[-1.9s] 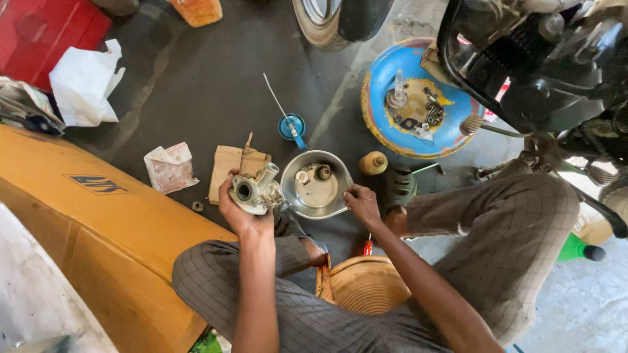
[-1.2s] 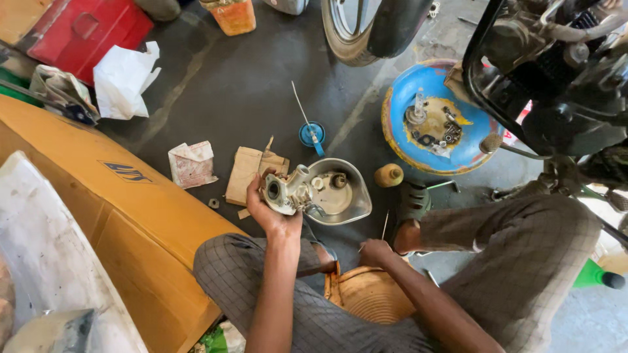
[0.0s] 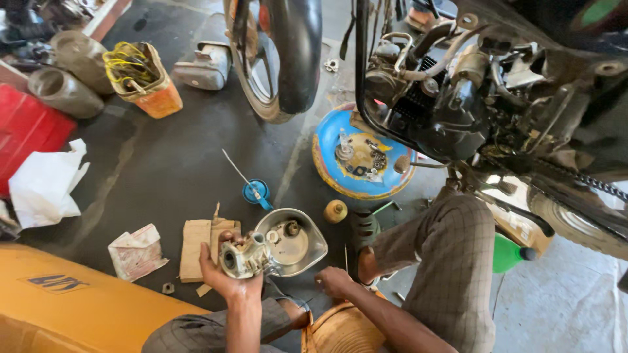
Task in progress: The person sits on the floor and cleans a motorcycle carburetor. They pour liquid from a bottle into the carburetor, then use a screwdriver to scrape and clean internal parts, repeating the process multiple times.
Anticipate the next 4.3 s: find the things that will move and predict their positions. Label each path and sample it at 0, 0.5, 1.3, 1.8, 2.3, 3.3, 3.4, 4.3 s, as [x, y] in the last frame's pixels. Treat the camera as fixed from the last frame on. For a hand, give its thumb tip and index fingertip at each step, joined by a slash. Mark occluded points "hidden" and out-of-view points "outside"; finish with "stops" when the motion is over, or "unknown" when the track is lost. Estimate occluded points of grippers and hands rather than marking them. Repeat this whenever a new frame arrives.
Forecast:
metal motorcycle carburetor: [245, 257] [263, 249] [258, 252] [257, 264] [293, 259] [289, 243] [290, 243] [323, 259]
left hand: [200, 244]/[226, 239] [220, 237]/[243, 231] [214, 239]/[237, 234] [224, 246]/[254, 243] [270, 248]/[285, 235] [257, 232]/[288, 224] [260, 233]/[287, 224] [310, 254]/[309, 241]
right hand: [323, 288]/[317, 283] [324, 282]/[324, 282] [313, 282]/[316, 276] [312, 285]/[317, 276] [309, 225]/[308, 255] [321, 217]/[316, 220] [327, 213]/[318, 223] [312, 241]/[323, 239]

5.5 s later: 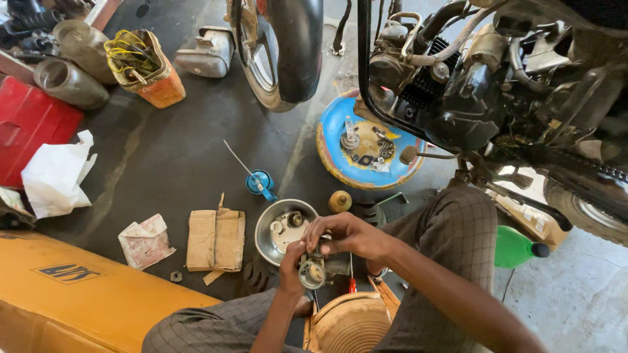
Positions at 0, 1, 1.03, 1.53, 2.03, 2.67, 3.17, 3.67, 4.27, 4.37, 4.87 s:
metal motorcycle carburetor: [317, 266] [307, 267] [306, 268] [301, 268] [334, 249] [340, 237] [342, 234] [335, 240] [338, 250] [337, 249] [332, 251]
left hand: [301, 248]/[313, 246] [274, 226]/[283, 221] [268, 232]/[277, 227] [271, 251]/[283, 245] [321, 239]/[326, 229] [338, 226]/[330, 210] [335, 214]/[333, 197] [339, 215]/[336, 191] [322, 224]/[332, 252] [323, 225]/[331, 252] [315, 218]/[339, 222]

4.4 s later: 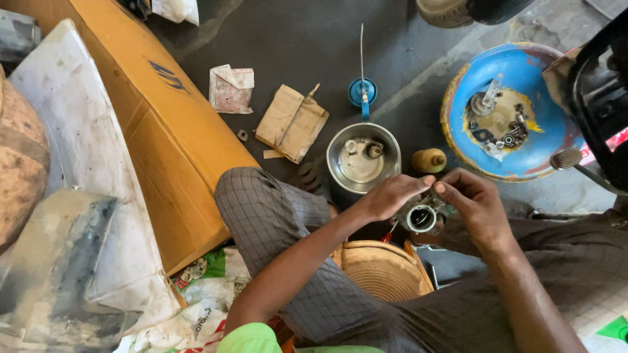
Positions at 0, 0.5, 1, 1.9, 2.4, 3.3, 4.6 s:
metal motorcycle carburetor: [423, 211] [416, 209] [422, 211] [396, 201] [404, 202] stops
left hand: [428, 180]/[410, 208] [414, 167]/[430, 184] [424, 176]/[409, 204] [372, 163]/[394, 177] [385, 167]/[405, 179] stops
right hand: [438, 188]/[439, 190] [443, 206]/[443, 191] [432, 188]/[431, 190] [426, 202]/[421, 182] [432, 194]/[424, 181] [448, 182]/[427, 179] [438, 195]/[432, 188]

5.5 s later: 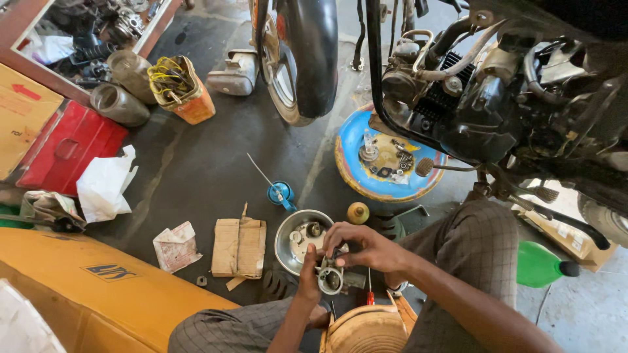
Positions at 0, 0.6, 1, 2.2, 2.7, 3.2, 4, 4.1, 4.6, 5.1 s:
left hand: [308, 246]/[334, 254] [313, 247]/[340, 250] [311, 250]/[328, 242] unknown
right hand: [336, 269]/[332, 259] [337, 256]/[335, 256] [336, 262]/[328, 258] unknown

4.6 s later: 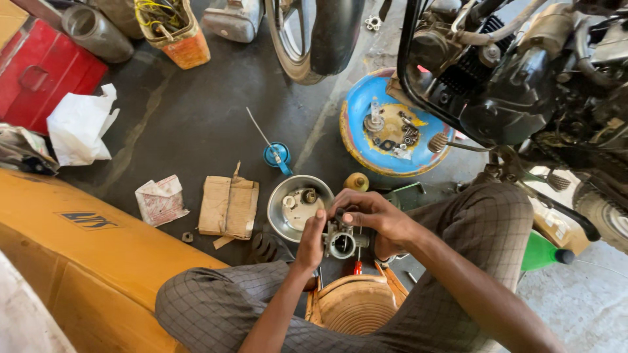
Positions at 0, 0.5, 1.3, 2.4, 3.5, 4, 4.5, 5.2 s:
metal motorcycle carburetor: [341, 239] [334, 229] [318, 218] [318, 203] [340, 215] [313, 220] [301, 219] [303, 220]
left hand: [317, 212]/[340, 214] [308, 210]/[338, 209] [288, 202]/[327, 205] [334, 222]/[305, 183] [332, 233]/[325, 181] [283, 200]/[333, 195] [280, 209]/[301, 188] [285, 212]/[301, 190]
right hand: [344, 220]/[336, 217] [351, 208]/[340, 198] [343, 218]/[337, 199] [350, 201]/[342, 182] [363, 200]/[372, 214] [343, 229]/[353, 228] [335, 226]/[341, 221] [334, 237]/[339, 232]

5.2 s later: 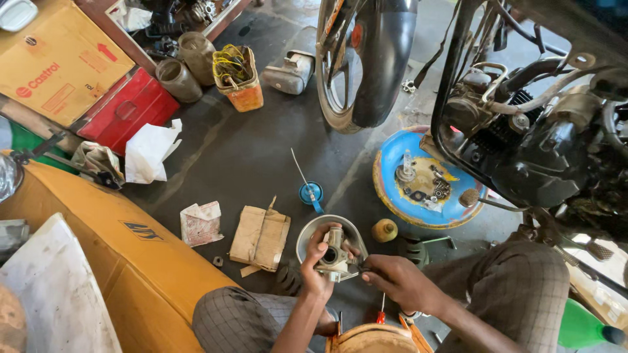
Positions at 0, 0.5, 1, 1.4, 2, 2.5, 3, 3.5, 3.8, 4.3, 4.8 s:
metal motorcycle carburetor: [337, 256] [338, 254] [336, 255] [335, 254] [330, 254] [327, 254] [328, 253] [327, 251] [315, 244] [290, 236] [293, 237]
old pink toothbrush: hidden hidden hidden hidden hidden hidden hidden hidden hidden [252, 48] [274, 64]
left hand: [322, 246]/[338, 228] [320, 242]/[337, 227] [320, 238]/[338, 228] [321, 238]/[337, 229] [312, 237]/[332, 226] [311, 235]/[331, 227] [311, 235]/[331, 227] [311, 234]/[330, 226] [295, 228]/[312, 223] [266, 224]/[283, 217] [268, 225]/[286, 214]
right hand: [364, 277]/[369, 273] [370, 269]/[369, 257] [371, 266]/[367, 255] [370, 270]/[368, 255] [373, 266]/[371, 252] [373, 266]/[371, 253] [373, 267]/[371, 255] [380, 272]/[371, 255] [357, 218]/[356, 205] [262, 29]/[250, 37] [288, 87]/[267, 107]

